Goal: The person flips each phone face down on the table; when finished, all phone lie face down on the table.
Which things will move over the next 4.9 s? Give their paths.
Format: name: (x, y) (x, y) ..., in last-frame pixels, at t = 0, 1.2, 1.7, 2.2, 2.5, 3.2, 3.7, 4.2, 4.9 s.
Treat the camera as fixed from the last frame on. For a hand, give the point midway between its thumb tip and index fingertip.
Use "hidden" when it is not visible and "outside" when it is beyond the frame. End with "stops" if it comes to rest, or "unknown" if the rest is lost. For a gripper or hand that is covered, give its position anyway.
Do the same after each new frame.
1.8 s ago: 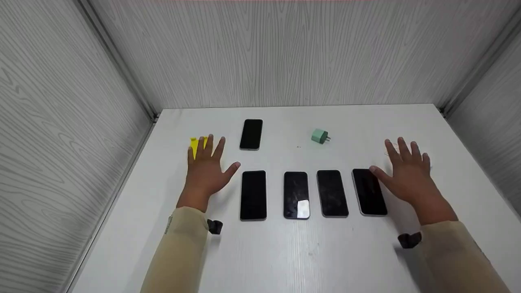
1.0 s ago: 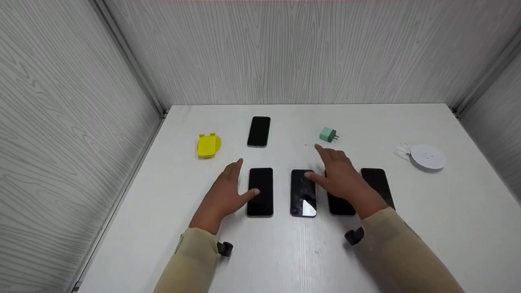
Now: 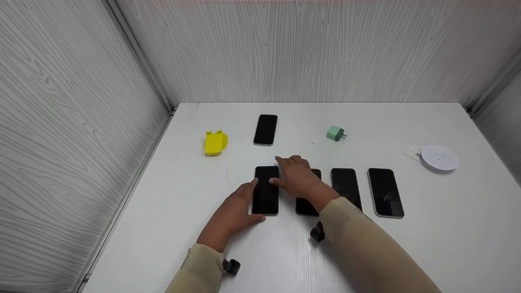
large white smartphone: (265, 190) (264, 190) (261, 186) (260, 184) (259, 185) (256, 185) (251, 186) (247, 188) (244, 191)
left hand: (257, 193) (256, 199) (254, 197) (253, 197) (253, 174) (259, 158) (251, 159) (239, 168) (234, 176)
right hand: (270, 164) (269, 163) (265, 179) (259, 192) (258, 191) (253, 190) (248, 199) stops

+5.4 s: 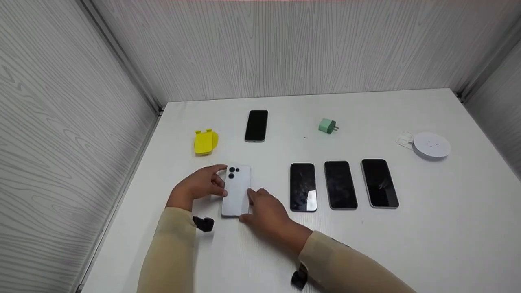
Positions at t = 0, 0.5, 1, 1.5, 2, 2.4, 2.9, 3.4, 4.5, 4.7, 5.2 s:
pink smartphone: (303, 187) (303, 187) (303, 187) (303, 187) (302, 186) (302, 185) (298, 184) (294, 182) (284, 182) (281, 184) (281, 188)
left hand: (224, 176) (224, 177) (224, 178) (224, 178) (240, 179) (284, 200) (286, 195) (283, 199) (283, 161) (279, 163) (272, 168)
right hand: (241, 199) (241, 200) (274, 171) (293, 169) (293, 166) (295, 166) (298, 162) (294, 177) (280, 193) (277, 198) (279, 202)

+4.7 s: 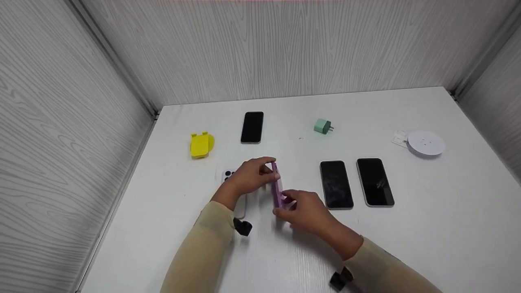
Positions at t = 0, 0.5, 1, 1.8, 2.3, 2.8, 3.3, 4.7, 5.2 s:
small white smartphone: (336, 185) (336, 185) (336, 185) (336, 185) (336, 185) (336, 185) (336, 185) (328, 182) (323, 181)
left hand: (274, 164) (268, 170) (262, 176) (261, 178) (263, 179) (262, 179) (262, 179) (315, 201) (314, 199)
right hand: (274, 199) (275, 203) (278, 200) (277, 199) (279, 198) (327, 162) (326, 162) (326, 156) (320, 175)

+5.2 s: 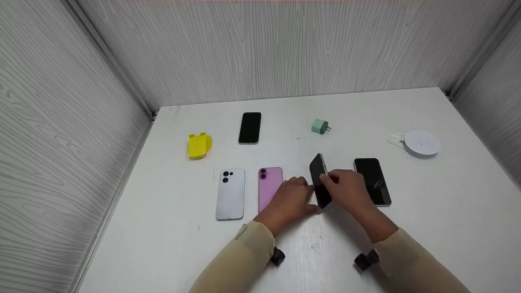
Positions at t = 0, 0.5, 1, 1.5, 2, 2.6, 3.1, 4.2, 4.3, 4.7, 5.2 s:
small white smartphone: (321, 181) (318, 185) (316, 185) (310, 183) (311, 185) stops
left hand: (312, 199) (312, 185) (313, 158) (304, 162) (302, 165) (298, 169) (295, 171) (297, 174) stops
right hand: (318, 175) (315, 185) (310, 186) (307, 193) (306, 201) (308, 201) (313, 196) (351, 163) (359, 159) (366, 161) (367, 153)

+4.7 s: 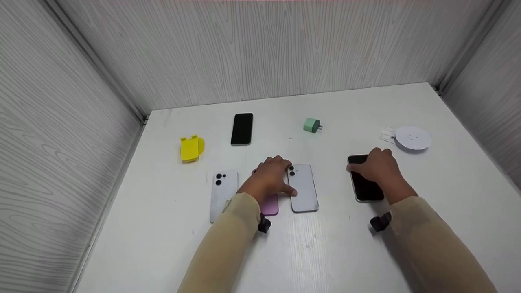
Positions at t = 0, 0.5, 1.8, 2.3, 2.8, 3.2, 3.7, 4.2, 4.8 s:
light blue smartphone: (366, 178) (361, 176) (351, 180) (349, 179) (348, 179) (346, 178) (341, 180) (344, 183) (343, 186)
left hand: (290, 174) (291, 175) (343, 188) (344, 187) (341, 184) (339, 155) (336, 158) (331, 163) (328, 169)
right hand: (358, 158) (359, 150) (345, 162) (344, 178) (344, 185) (342, 186) (340, 190) (343, 192) (343, 198)

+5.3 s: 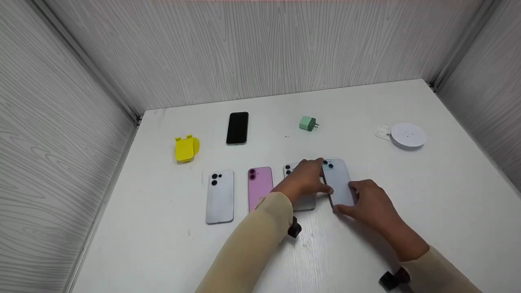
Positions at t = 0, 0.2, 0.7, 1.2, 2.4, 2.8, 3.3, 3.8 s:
black-screened smartphone with greenish edge: (238, 128) (238, 128) (238, 128) (238, 128) (238, 127) (237, 131) (240, 134) (246, 135)
left hand: (324, 171) (324, 172) (325, 175) (269, 133) (233, 133) (234, 138) (230, 137) (235, 136)
right hand: (339, 194) (339, 193) (340, 193) (340, 193) (340, 193) (339, 193) (340, 187) (287, 155)

